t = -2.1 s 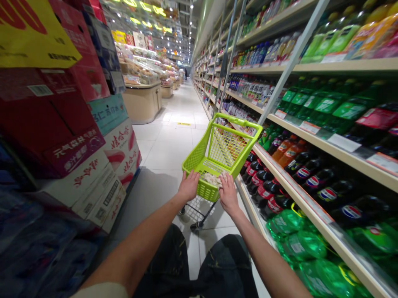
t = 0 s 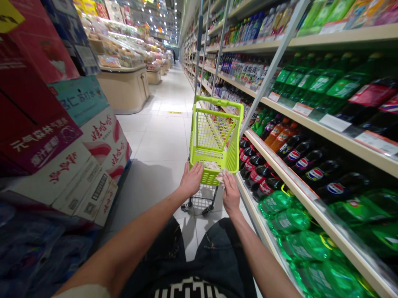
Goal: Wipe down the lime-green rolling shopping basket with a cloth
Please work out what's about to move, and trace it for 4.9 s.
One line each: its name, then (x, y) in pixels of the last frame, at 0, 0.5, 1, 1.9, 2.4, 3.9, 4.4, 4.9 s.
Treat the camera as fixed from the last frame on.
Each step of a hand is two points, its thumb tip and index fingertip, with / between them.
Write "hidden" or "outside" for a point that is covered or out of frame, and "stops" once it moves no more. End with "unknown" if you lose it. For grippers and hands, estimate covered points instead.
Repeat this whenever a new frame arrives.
small white cloth: (221, 176) (231, 174) (232, 174) (235, 170) (220, 169) (232, 166) (231, 167) (228, 167)
right hand: (226, 188)/(221, 178) (234, 186)/(231, 176) (233, 186)/(230, 177) (235, 180)/(232, 171) (226, 175)/(220, 168) (232, 174)/(227, 164) stops

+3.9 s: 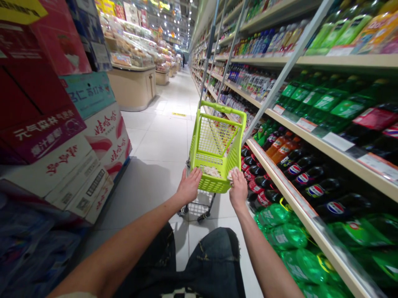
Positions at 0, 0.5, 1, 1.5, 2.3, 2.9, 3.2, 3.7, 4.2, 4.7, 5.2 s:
lime-green rolling shopping basket: (216, 150) (216, 150) (216, 150) (216, 149) (213, 151) (216, 152) (216, 153) (208, 150) (194, 149) (191, 150) (191, 154)
small white cloth: (233, 174) (232, 175) (229, 175) (216, 171) (208, 173) (211, 174) (207, 173) (214, 177) (199, 161) (182, 146) (161, 136)
left hand: (195, 188)/(202, 173) (195, 187)/(201, 172) (193, 187)/(199, 172) (219, 179)/(218, 168) (203, 177)/(208, 172) (208, 180)/(213, 175) (198, 175)/(201, 171) (212, 187)/(218, 184) (196, 167)/(202, 164) (179, 153)/(186, 150) (152, 139)/(160, 131)
right hand: (232, 183)/(227, 172) (233, 184)/(228, 172) (230, 184)/(225, 172) (214, 179)/(223, 167) (215, 185)/(211, 177) (219, 187)/(215, 180) (215, 186)/(214, 179) (236, 179)/(232, 178) (217, 177)/(215, 180) (219, 179)/(217, 178) (228, 180)/(225, 175)

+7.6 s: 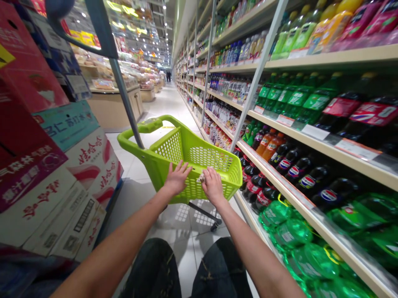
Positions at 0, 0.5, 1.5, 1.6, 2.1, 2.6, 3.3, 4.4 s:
small white cloth: (203, 177) (235, 181) (230, 191) (226, 209) (222, 191) (215, 197) (211, 201) (208, 183)
left hand: (188, 184)/(194, 168) (189, 183)/(193, 168) (195, 189)/(202, 172) (195, 190)/(202, 173) (203, 198)/(210, 186) (221, 198)/(221, 197) (218, 203)/(218, 199) (167, 175)/(171, 157)
right hand: (203, 181)/(201, 170) (237, 186)/(232, 177) (235, 201)/(227, 194) (232, 206)/(225, 200) (227, 200)/(222, 189) (215, 204)/(212, 195) (217, 211)/(211, 197) (213, 188)/(206, 183)

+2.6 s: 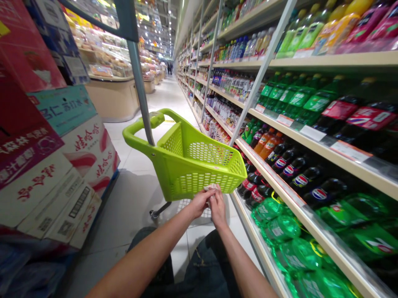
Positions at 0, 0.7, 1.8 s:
small white cloth: (211, 190) (207, 194) (205, 177)
left hand: (217, 191)/(217, 190) (214, 196)/(215, 192) (166, 166)/(170, 149)
right hand: (211, 196)/(209, 188) (213, 204)/(208, 190) (210, 182)/(203, 177)

